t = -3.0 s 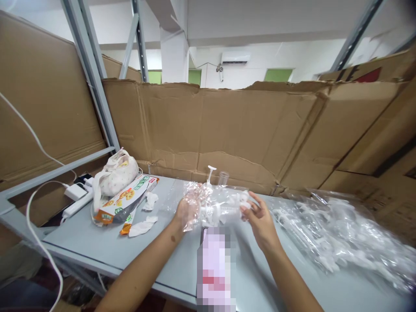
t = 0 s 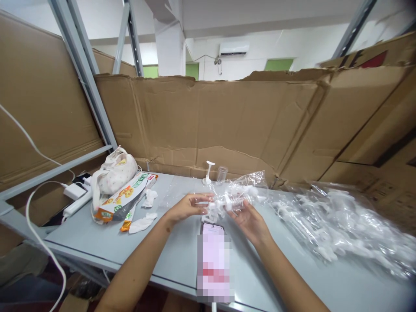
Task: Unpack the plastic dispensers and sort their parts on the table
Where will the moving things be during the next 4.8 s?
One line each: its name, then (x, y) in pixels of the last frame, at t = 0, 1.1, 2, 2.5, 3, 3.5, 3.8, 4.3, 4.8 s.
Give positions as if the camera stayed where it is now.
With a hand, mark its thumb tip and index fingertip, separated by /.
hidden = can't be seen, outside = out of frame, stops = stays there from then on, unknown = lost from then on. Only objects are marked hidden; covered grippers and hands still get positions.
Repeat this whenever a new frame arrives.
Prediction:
clear plastic bag: (235, 192) (242, 186) (260, 184) (255, 187) (255, 185) (254, 177) (254, 176) (249, 175) (236, 197)
clear dispenser barrel: (234, 203) (220, 186) (202, 191) (199, 190) stops
white plunger with lid: (255, 198) (239, 190) hidden hidden hidden hidden hidden hidden hidden
white nozzle cap: (217, 205) (203, 188) hidden hidden (193, 199) stops
bunch of small white nozzles: (239, 190) (249, 196) (265, 195) (259, 195) (255, 194) (244, 193) (216, 213) stops
left hand: (208, 213)/(213, 203) (196, 190)/(197, 184) (197, 200)/(206, 197) (195, 210)/(209, 205) (210, 203)/(214, 197) (208, 201)/(212, 199) (208, 201)/(211, 199) (208, 201)/(212, 199) (217, 214)/(224, 202)
right hand: (244, 199)/(240, 196) (254, 195)/(251, 191) (277, 195)/(274, 191) (272, 193)/(267, 190) (267, 192)/(262, 187) (256, 195)/(252, 185) (256, 195)/(250, 186) (263, 193)/(255, 186) (242, 204)/(239, 198)

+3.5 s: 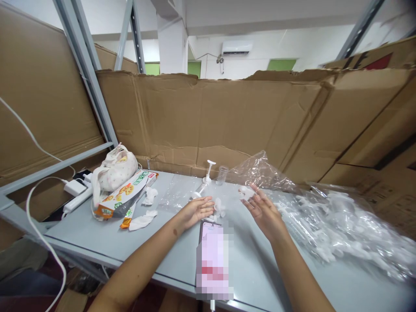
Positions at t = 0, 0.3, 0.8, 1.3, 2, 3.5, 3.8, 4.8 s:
clear plastic bag: (255, 177) (255, 176) (250, 175) (237, 196) (254, 225) (210, 252) (210, 248) (222, 191)
bunch of small white nozzles: (246, 192) (218, 212) stops
left hand: (208, 200)/(212, 198) (208, 199)/(212, 198) (209, 200)/(212, 198) (218, 213)/(225, 202) (216, 206)/(219, 194) (209, 197)/(203, 188) (208, 197)/(207, 201) (210, 200)/(212, 202)
right hand: (257, 195)/(253, 185) (257, 195)/(251, 186) (264, 193)/(256, 186) (242, 204)/(239, 198) (243, 203)/(234, 192) (232, 204)/(232, 209) (235, 204)/(231, 199) (231, 210)/(226, 208)

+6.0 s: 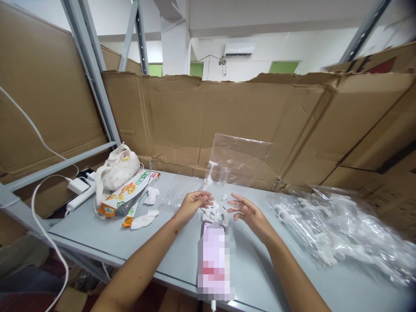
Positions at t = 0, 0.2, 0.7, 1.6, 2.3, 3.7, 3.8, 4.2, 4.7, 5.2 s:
clear plastic bag: (234, 171) (232, 170) (222, 178) (226, 174) (182, 192) stops
clear dispenser barrel: (204, 186) (204, 186) (204, 186) (204, 186) (204, 186) (251, 207) (249, 207) (243, 205) (245, 204) (241, 204)
white plunger with lid: hidden hidden hidden hidden hidden (249, 204) (251, 203) (263, 203) (262, 192) (259, 198)
white nozzle cap: (196, 201) (196, 201) (196, 201) (196, 201) (196, 201) hidden hidden (225, 207) (227, 213) (221, 211)
left hand: (209, 197)/(211, 195) (211, 197)/(213, 197) (212, 199)/(211, 194) (211, 196)/(210, 192) (168, 195)/(169, 182) (228, 203)/(232, 192) (228, 207)/(230, 197) (228, 215)/(222, 207) (225, 207)/(224, 226) (220, 204)/(222, 220)
right hand: (241, 206)/(232, 195) (233, 205)/(228, 203) (231, 207)/(226, 207) (233, 203)/(222, 202) (237, 203)/(229, 201) (239, 208)/(246, 193) unknown

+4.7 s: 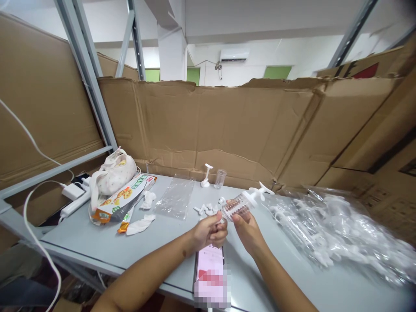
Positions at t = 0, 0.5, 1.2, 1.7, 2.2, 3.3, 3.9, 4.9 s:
clear dispenser barrel: (236, 207) (233, 208) (234, 207) (233, 208) (238, 206) (218, 229) (223, 216) (247, 202)
white plunger with lid: (256, 195) (253, 201) (254, 202) (255, 202) (258, 202) (218, 207) (211, 199) (205, 179)
white nozzle cap: (222, 217) (217, 215) (218, 212) (214, 209) (207, 210) hidden hidden hidden
left hand: (220, 211)/(220, 229) (216, 208)/(218, 223) (218, 210)/(218, 212) (219, 212)/(216, 208) (210, 210)/(205, 212) (216, 215)/(224, 205) (212, 204)/(214, 194) (209, 177)/(210, 174)
right hand: (233, 214)/(228, 203) (228, 214)/(225, 206) (229, 211)/(228, 206) (229, 210)/(226, 203) (231, 209)/(231, 202) (221, 233)/(211, 224) (218, 222)/(220, 211) (246, 206)/(252, 193)

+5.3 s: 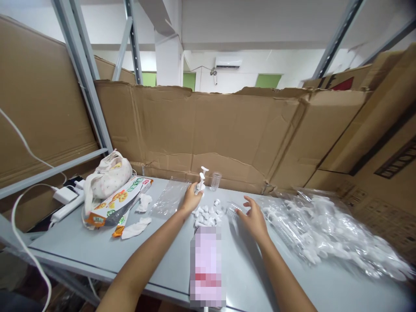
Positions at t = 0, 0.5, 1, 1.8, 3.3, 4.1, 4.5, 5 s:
clear dispenser barrel: (238, 209) (238, 201) (223, 183) stops
clear plastic bag: hidden hidden (275, 218) (281, 213) (209, 195) (217, 196) (231, 195) (235, 195)
clear dispenser with white plunger: hidden hidden hidden (285, 220) (214, 199) (226, 200) (238, 200) (240, 203)
bunch of small white nozzles: hidden hidden hidden hidden hidden (232, 191) (244, 190) (247, 190)
left hand: (202, 192)/(199, 183) (196, 203)/(198, 197) (198, 208)/(203, 202) (201, 212)/(206, 209) (192, 193)/(199, 187) (196, 197)/(204, 190) (206, 207)/(201, 195) (204, 211)/(207, 209)
right hand: (239, 209)/(244, 197) (236, 204)/(239, 198) (222, 189)/(224, 188) (265, 206)/(271, 202) (220, 215)/(226, 195) (228, 210)/(217, 202) (242, 202)/(234, 201) (249, 200)/(241, 201)

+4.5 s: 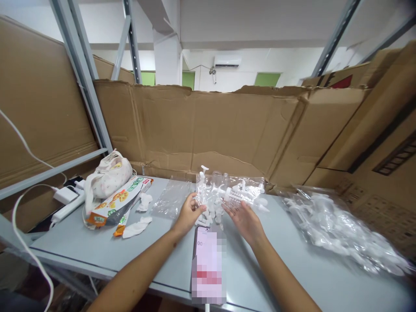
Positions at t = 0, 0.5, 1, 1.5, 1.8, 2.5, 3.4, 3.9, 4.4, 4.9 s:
clear plastic bag: (231, 193) (235, 193) (235, 190) (237, 192) (236, 191) (225, 198) (236, 194) (248, 190) (261, 190) (270, 203)
clear dispenser with white plunger: (238, 198) (240, 201) (241, 198) (240, 199) (237, 201) (226, 208) (214, 205) (207, 197) (206, 195) (204, 190)
bunch of small white nozzles: (244, 188) (247, 189) (247, 188) (247, 188) (244, 188) (237, 194) (243, 201) (247, 203) (215, 209) (215, 209)
left hand: (206, 206)/(201, 193) (205, 210)/(207, 207) (193, 196)/(193, 199) (197, 199)/(198, 191) (192, 199)/(196, 197) (206, 217)/(211, 199) (198, 207)/(200, 197) (190, 201)/(192, 191) (189, 199)/(191, 190) (190, 197)/(190, 189)
right hand: (242, 200)/(234, 199) (249, 198)/(241, 199) (250, 198)/(250, 202) (245, 201)/(245, 202) (242, 202)/(239, 202) (236, 207)/(228, 204) (252, 196)/(246, 195) (263, 194)/(255, 192) (273, 193)/(266, 191) (282, 197)/(280, 196)

